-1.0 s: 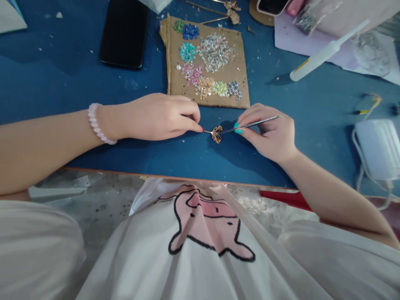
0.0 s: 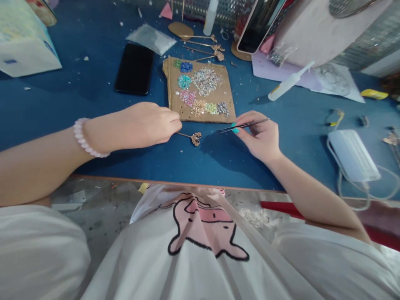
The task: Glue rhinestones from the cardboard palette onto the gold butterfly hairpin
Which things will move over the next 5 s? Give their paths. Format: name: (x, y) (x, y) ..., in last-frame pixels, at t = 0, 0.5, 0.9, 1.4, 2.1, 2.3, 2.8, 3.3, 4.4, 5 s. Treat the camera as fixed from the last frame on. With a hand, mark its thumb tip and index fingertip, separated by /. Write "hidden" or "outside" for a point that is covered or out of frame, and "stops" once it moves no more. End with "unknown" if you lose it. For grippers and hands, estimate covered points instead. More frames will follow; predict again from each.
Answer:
gold butterfly hairpin: (194, 138) (191, 120) (199, 122) (195, 123) (198, 123) (198, 123) (199, 124) (200, 124) hidden (204, 149)
metal tweezers: (244, 126) (244, 122) (242, 123) (239, 123) (245, 120) (245, 121) (244, 122) (245, 120) (236, 130) (239, 136)
left hand: (171, 132)/(168, 135) (174, 135)/(174, 133) (184, 144)/(185, 141) (191, 148)/(186, 142) (193, 148)/(188, 144) (193, 148)/(190, 144) (192, 147)/(189, 144) (191, 147)/(193, 144) unknown
right hand: (233, 129)/(234, 127) (235, 124)/(235, 123) (233, 125)/(233, 125) (231, 126)/(231, 126) (234, 125)/(233, 124) (234, 125)/(233, 125) (234, 126)/(232, 126) (234, 126)/(232, 125) (226, 137)/(226, 137) (224, 141)/(225, 142)

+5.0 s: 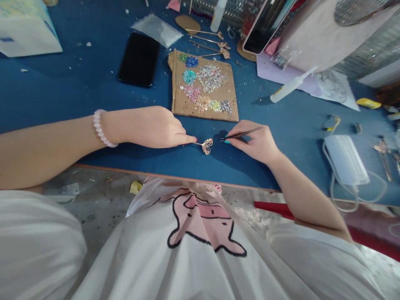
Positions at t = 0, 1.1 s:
metal tweezers: (241, 134) (232, 145)
left hand: (175, 132)/(194, 140) (184, 139)/(191, 142)
right hand: (226, 139)/(226, 140) (214, 149)/(214, 151)

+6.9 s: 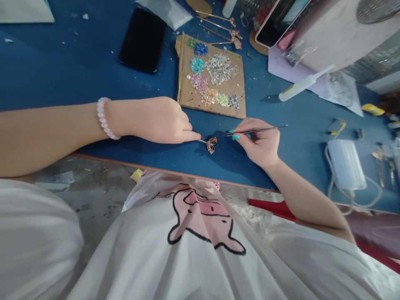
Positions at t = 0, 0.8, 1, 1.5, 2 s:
gold butterfly hairpin: hidden (208, 117) (208, 117) (207, 119) (209, 129)
metal tweezers: (255, 131) (273, 107) (273, 108) (271, 108) (270, 115)
right hand: (231, 134)/(229, 134) (258, 107)/(251, 108) (255, 110)/(249, 111) (252, 112)/(249, 114) (251, 122)/(249, 123)

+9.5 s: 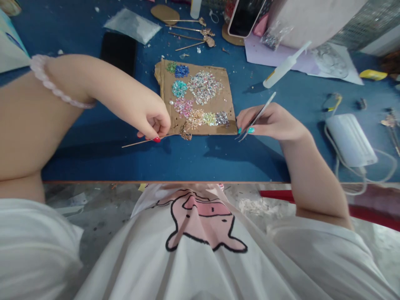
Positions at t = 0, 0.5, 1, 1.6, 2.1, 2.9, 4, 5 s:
gold butterfly hairpin: (182, 133) (184, 135) (187, 151) (212, 141) (208, 149) (213, 161) (217, 161) (218, 161)
metal tweezers: (257, 117) (254, 121) (253, 135) (254, 132) (261, 112) (242, 121) (226, 127) (223, 131)
cardboard palette with rhinestones: (197, 97) (197, 99) (200, 107) stops
left hand: (155, 134)/(147, 139) (159, 135)/(152, 142) (159, 153)/(153, 159) (206, 171)/(201, 171) (206, 178)/(200, 178) (212, 191)/(205, 191) stops
right hand: (246, 133)/(242, 132) (244, 138)/(240, 137) (247, 152)/(243, 152) (246, 150)/(242, 150) (242, 130)/(238, 127) (219, 132)/(225, 120) (205, 134)/(208, 132) (202, 139)/(204, 135)

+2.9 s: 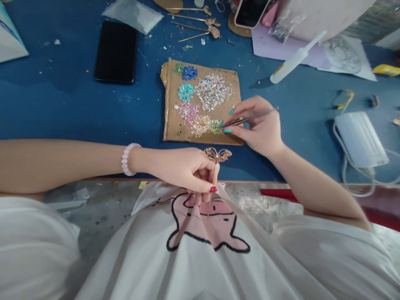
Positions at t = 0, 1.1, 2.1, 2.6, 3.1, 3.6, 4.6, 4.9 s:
gold butterfly hairpin: (217, 159) (220, 159) (221, 160) (223, 163) (221, 162) (220, 162) (219, 165) (219, 167)
metal tweezers: (248, 118) (230, 124) (227, 128) (226, 124) (229, 124) stops
left hand: (215, 190)/(208, 190) (216, 188)/(210, 191) (215, 188)/(210, 193) (213, 190)/(209, 195) (210, 191)/(207, 196) (211, 189)/(206, 195) (212, 189)/(209, 196) (210, 192)/(208, 199)
right hand: (223, 129)/(230, 116) (209, 131)/(212, 129) (206, 136)/(208, 133) (207, 132)/(209, 130) (211, 132)/(212, 130) stops

